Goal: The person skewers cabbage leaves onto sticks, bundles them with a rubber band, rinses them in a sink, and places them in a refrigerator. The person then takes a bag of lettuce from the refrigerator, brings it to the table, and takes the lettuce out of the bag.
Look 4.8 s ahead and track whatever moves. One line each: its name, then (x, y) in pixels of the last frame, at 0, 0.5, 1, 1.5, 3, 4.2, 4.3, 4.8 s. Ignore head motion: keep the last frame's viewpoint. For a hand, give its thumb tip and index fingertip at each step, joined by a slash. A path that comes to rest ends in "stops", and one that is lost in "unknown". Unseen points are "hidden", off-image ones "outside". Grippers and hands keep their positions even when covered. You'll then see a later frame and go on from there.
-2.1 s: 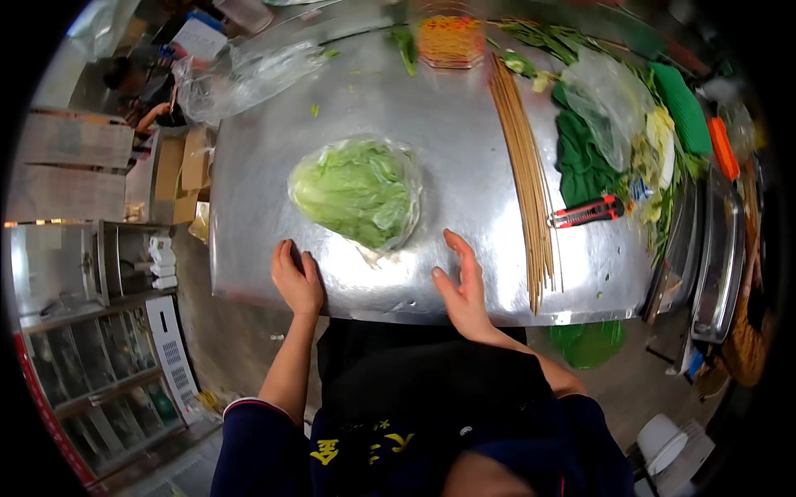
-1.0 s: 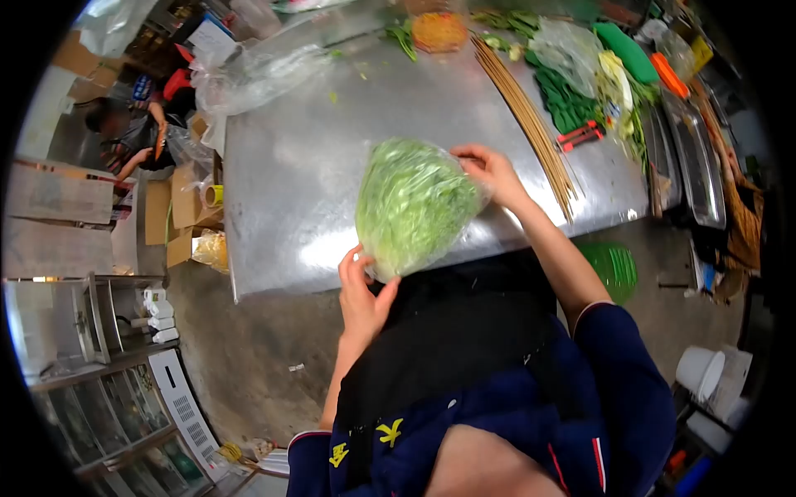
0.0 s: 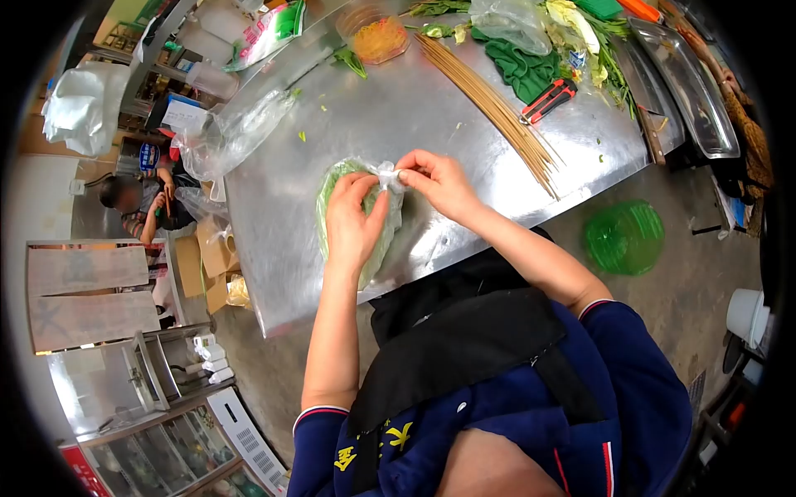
head of green lettuce: (348, 211) (347, 213) (356, 220) (360, 206) (382, 209) (433, 195) (452, 201) (455, 220)
clear plastic lettuce bag: (367, 211) (364, 214) (366, 215) (366, 198) (381, 212) (413, 218) (426, 227) (430, 236)
left hand: (385, 196)/(376, 181) (380, 192)/(375, 192) (362, 173)/(366, 200) (367, 204)/(350, 211) (327, 258)/(319, 253) (369, 254)/(397, 251) (395, 255)/(423, 260) (394, 257)/(396, 272)
right hand: (403, 176)/(401, 174) (403, 195)/(401, 187) (426, 197)/(426, 189) (422, 143)/(429, 136) (434, 183)/(428, 167) (434, 246)/(420, 242) (468, 238)/(447, 228) (501, 245)/(488, 216)

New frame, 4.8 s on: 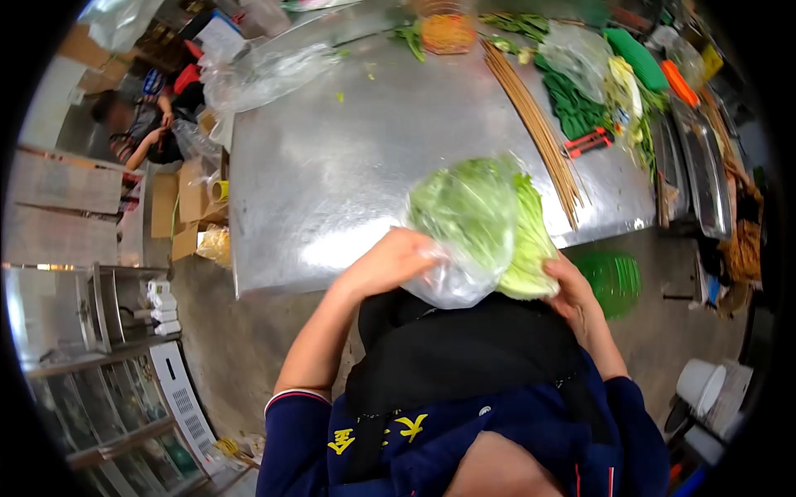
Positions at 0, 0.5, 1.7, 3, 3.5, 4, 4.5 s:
head of green lettuce: (488, 226) (501, 206) (510, 186) (232, 258) (215, 209) (229, 213) (228, 212)
clear plastic lettuce bag: (460, 236) (284, 128) (331, 72) (284, 177) stops
green cloth: (572, 106) (572, 106) (572, 106) (577, 37) (375, 224) (389, 95) (342, 192)
left hand: (436, 247)/(427, 264) (227, 126)/(247, 113) (340, 100)/(292, 83) (231, 312)/(233, 274) (219, 254)/(223, 224) (232, 248)/(234, 226) (231, 244)/(234, 221)
right hand: (546, 263)/(526, 231) (588, 251)/(549, 228) (570, 247)/(532, 218) (612, 29)/(597, 24) (348, 241)/(340, 203) (369, 77)/(365, 68) (354, 233)/(320, 206)

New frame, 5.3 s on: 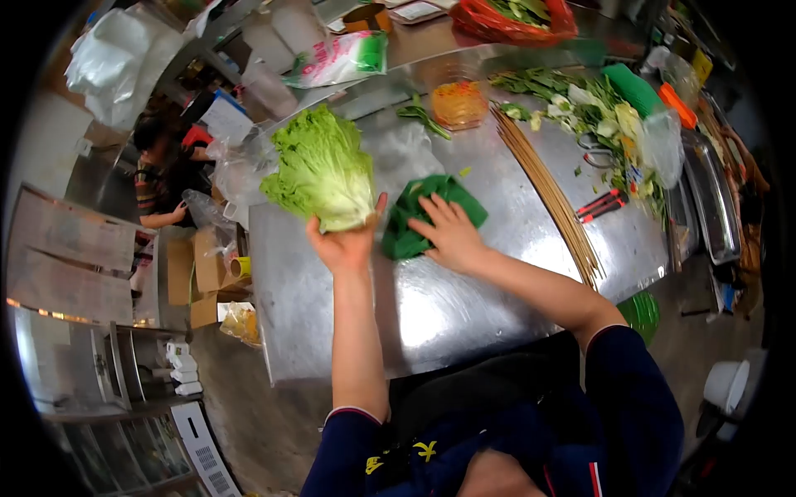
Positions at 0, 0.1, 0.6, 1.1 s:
head of green lettuce: (323, 170) (302, 196) (311, 297) (382, 294)
green cloth: (429, 214) (413, 205) (402, 158) (402, 158)
left hand: (312, 218)/(329, 183) (294, 251)/(311, 205) (320, 345)/(322, 307) (386, 333)/(384, 310)
right hand: (429, 243)/(412, 211) (414, 232)/(396, 205) (397, 331)/(392, 299) (443, 318)/(443, 298)

